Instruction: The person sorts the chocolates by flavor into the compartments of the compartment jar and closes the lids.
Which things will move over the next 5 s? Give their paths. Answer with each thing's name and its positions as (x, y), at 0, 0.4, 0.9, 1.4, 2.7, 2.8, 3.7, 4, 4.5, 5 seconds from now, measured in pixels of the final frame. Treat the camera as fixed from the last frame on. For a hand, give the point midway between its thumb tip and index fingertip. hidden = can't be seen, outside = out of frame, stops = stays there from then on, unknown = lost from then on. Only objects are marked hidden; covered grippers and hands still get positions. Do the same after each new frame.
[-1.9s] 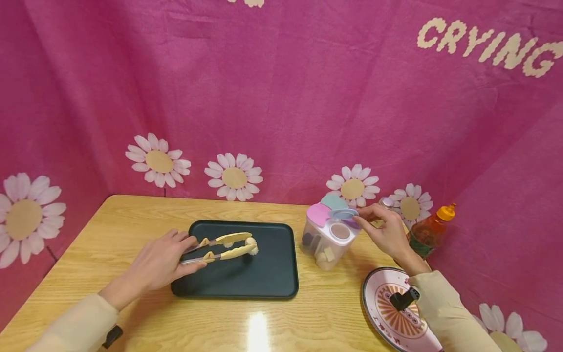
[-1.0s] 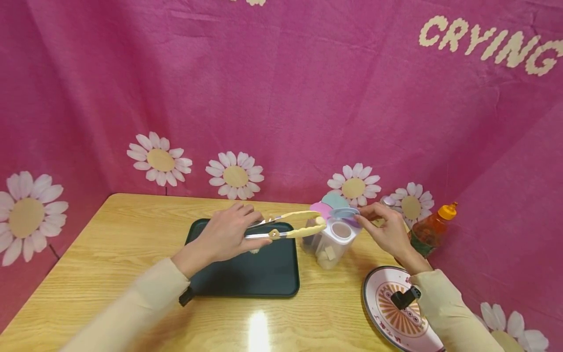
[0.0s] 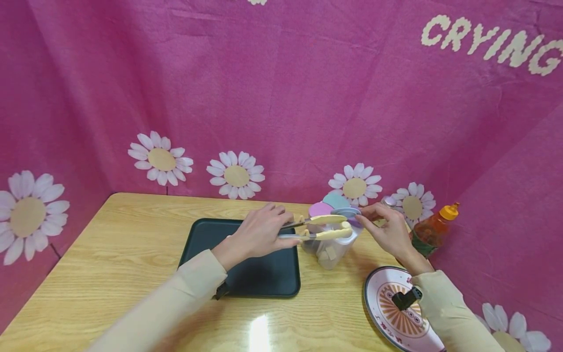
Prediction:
metal tongs with yellow tips: (304, 229) (305, 229) (285, 232) (240, 229) (196, 250) (196, 249) (214, 236) (233, 238) (273, 231) (301, 230)
white chocolate ball: (230, 240) (230, 240) (230, 240) (230, 240) (230, 240) (230, 240) (252, 225) (273, 228) (315, 223) (341, 225)
left hand: (299, 229) (300, 229) (279, 232) (237, 231) (198, 252) (198, 252) (214, 239) (234, 241) (270, 233) (295, 230)

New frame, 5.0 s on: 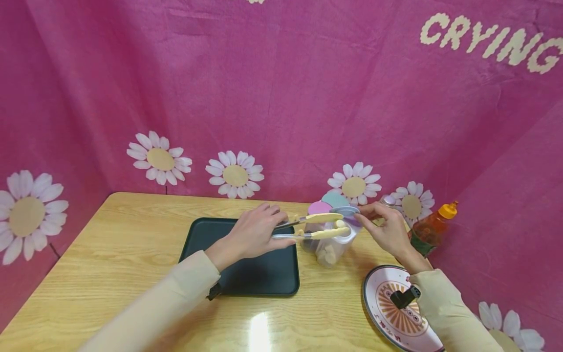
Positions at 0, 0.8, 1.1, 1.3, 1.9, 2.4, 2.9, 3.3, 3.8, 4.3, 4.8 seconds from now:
metal tongs with yellow tips: (300, 229) (303, 227) (286, 231) (271, 232) (226, 239) (218, 251) (218, 252) (218, 253) (237, 250) (265, 245) (293, 232)
white chocolate ball: (254, 247) (254, 247) (254, 247) (254, 247) (254, 247) (254, 247) (254, 247) (256, 246) (277, 241) (309, 237) (338, 227)
left hand: (294, 229) (296, 228) (281, 231) (269, 231) (227, 240) (219, 252) (219, 253) (219, 253) (236, 251) (263, 246) (289, 232)

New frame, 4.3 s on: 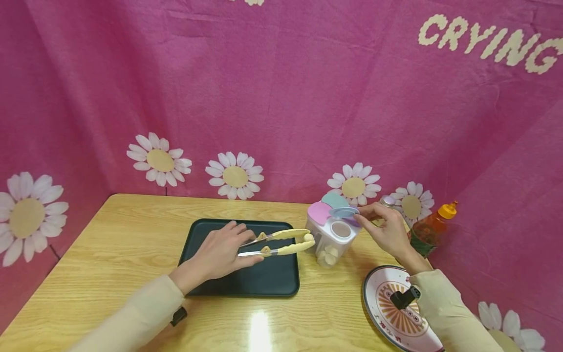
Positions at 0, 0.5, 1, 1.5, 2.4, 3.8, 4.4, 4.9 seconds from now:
metal tongs with yellow tips: (265, 245) (292, 232) (303, 228) (301, 229) (218, 225) (135, 246) stops
white chocolate ball: (309, 238) (337, 227) (344, 224) hidden hidden hidden hidden hidden
left hand: (262, 246) (289, 232) (297, 227) (295, 228) (220, 226) (138, 250) (141, 251) (183, 224)

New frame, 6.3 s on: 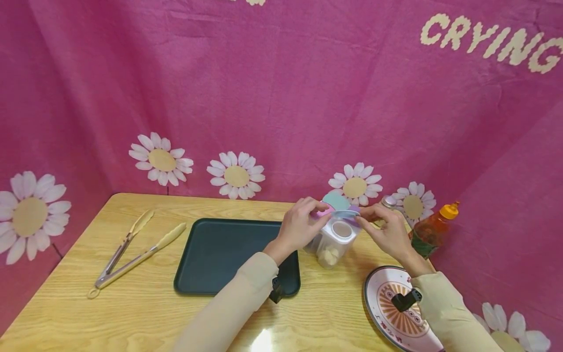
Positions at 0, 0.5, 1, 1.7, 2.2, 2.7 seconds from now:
light blue flip lid of the compartment jar: (346, 214) (347, 218) (344, 226) stops
left hand: (331, 212) (337, 216) (335, 227) (337, 231) stops
right hand: (358, 216) (355, 219) (351, 229) stops

